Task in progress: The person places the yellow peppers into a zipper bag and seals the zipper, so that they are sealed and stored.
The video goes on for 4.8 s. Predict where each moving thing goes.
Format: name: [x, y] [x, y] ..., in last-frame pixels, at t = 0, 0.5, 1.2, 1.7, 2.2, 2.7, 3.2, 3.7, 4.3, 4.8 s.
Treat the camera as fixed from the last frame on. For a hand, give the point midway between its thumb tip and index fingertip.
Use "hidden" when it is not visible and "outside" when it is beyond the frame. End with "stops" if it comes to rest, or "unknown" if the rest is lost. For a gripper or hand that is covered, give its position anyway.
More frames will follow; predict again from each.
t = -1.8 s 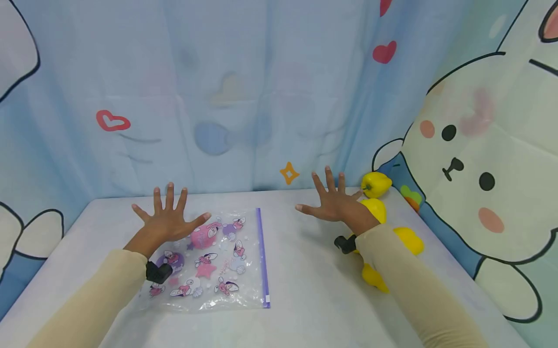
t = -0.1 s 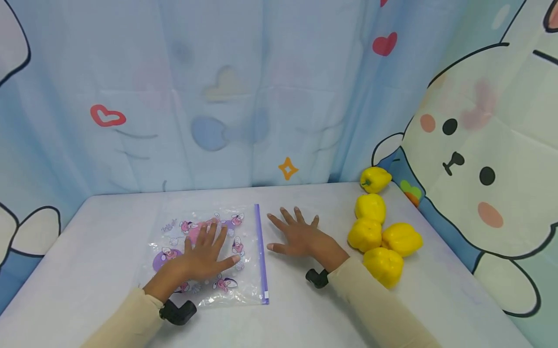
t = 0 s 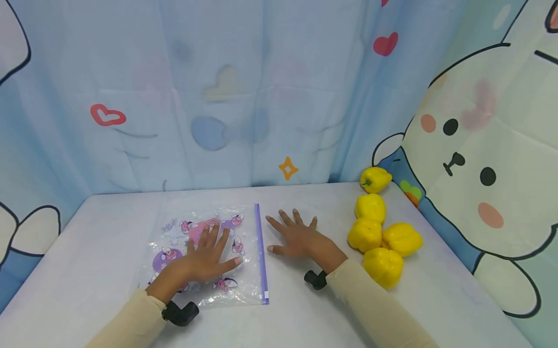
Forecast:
clear zipper bag with purple zip and cartoon print: [204, 257] [204, 257] [204, 257] [203, 256] [203, 255] [201, 254] [200, 253] [199, 247] [206, 241] [208, 238]
left hand: [251, 240] [258, 245] [262, 253] [267, 255] [264, 250] [261, 254] [255, 245] [248, 238] [245, 234] [243, 231]
right hand: [284, 231] [281, 239] stops

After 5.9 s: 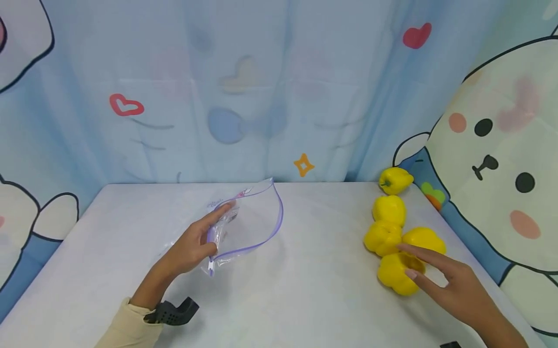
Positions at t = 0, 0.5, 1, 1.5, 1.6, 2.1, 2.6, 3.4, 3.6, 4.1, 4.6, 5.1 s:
clear zipper bag with purple zip and cartoon print: [225, 230] [225, 230] [227, 230] [228, 231] [228, 231] [229, 234] [233, 237] [235, 237] stops
yellow bell pepper: [400, 274] [400, 274] [402, 273] [398, 273] [395, 272] [367, 262] [335, 247] [286, 235] [283, 237] [283, 242] [280, 242] [276, 247]
left hand: [240, 224] [244, 227] [245, 227] [248, 229] [248, 229] [251, 229] [255, 234] [259, 234] [260, 235] [262, 235] [264, 238] [266, 240]
right hand: [412, 257] [423, 264] [413, 262] [410, 262] [407, 260] [382, 250] [353, 236] [308, 225] [304, 227] [300, 233] [298, 235] [293, 239]

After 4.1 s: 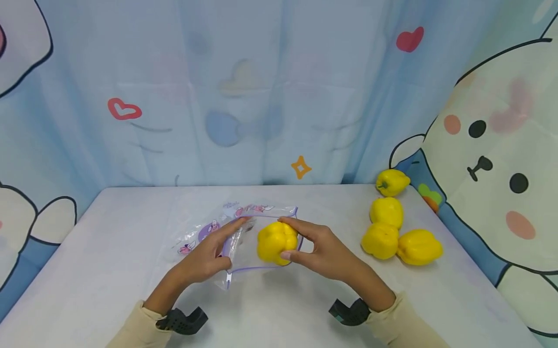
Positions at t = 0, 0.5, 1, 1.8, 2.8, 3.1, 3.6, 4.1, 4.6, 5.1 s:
yellow bell pepper: [277, 243] [275, 243] [271, 248] [265, 243] [248, 242] stops
left hand: [258, 237] [260, 240] [261, 242] [257, 237] [246, 231] stops
right hand: [296, 235] [294, 236] [289, 241] [291, 238] [294, 246] [301, 236] [326, 220] [384, 224] [401, 228] [395, 231]

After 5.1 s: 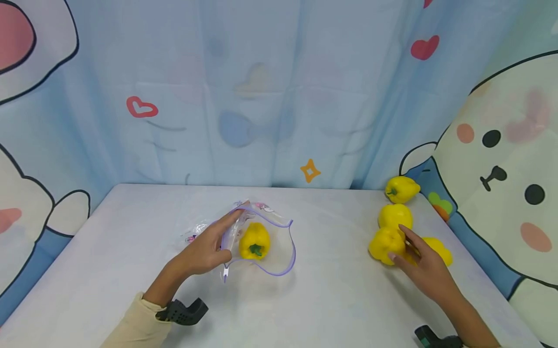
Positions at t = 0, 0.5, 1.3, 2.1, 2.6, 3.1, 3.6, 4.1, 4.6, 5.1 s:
yellow bell pepper: [387, 246] [373, 245] [367, 243] [353, 240] [338, 238] [322, 237] [305, 238] [280, 250] [274, 257] [272, 256]
right hand: [406, 237] [394, 234] [386, 235] [372, 232] [360, 229] [345, 229] [329, 231] [303, 242] [295, 251] [294, 250]

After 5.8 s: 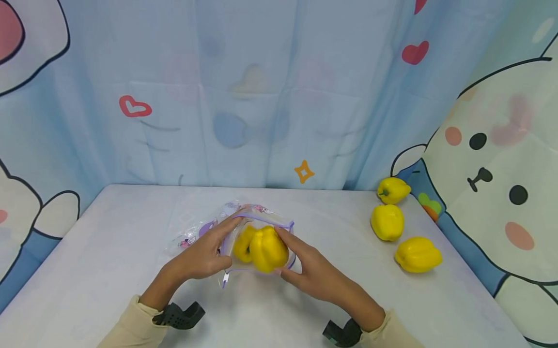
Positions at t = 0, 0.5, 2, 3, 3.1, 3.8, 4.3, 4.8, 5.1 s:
yellow bell pepper: [269, 249] [261, 248] [253, 262] stops
yellow bell pepper: [387, 222] [387, 222] [387, 222] [387, 222] [387, 222] [387, 222] [374, 219] [362, 224] [361, 223]
right hand: [291, 247] [296, 244] [337, 215] [399, 195] [401, 195] [399, 200] [387, 205] [376, 208] [374, 213]

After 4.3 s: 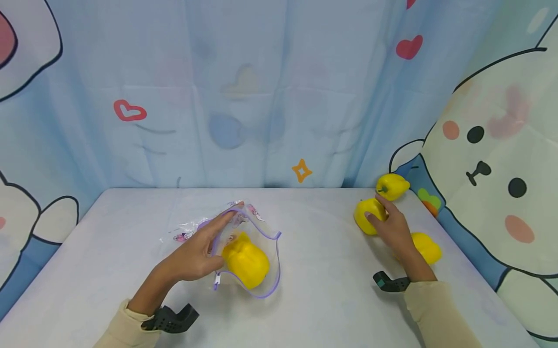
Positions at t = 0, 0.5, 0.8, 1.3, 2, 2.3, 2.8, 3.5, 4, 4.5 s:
yellow bell pepper: [371, 217] [358, 221] [358, 221] [354, 223] [337, 217] [323, 218] [314, 224] [293, 243] [277, 264] [266, 269]
right hand: [385, 202] [375, 206] [372, 210] [369, 213] [357, 207] [343, 208] [333, 216] [312, 234] [295, 253] [282, 258]

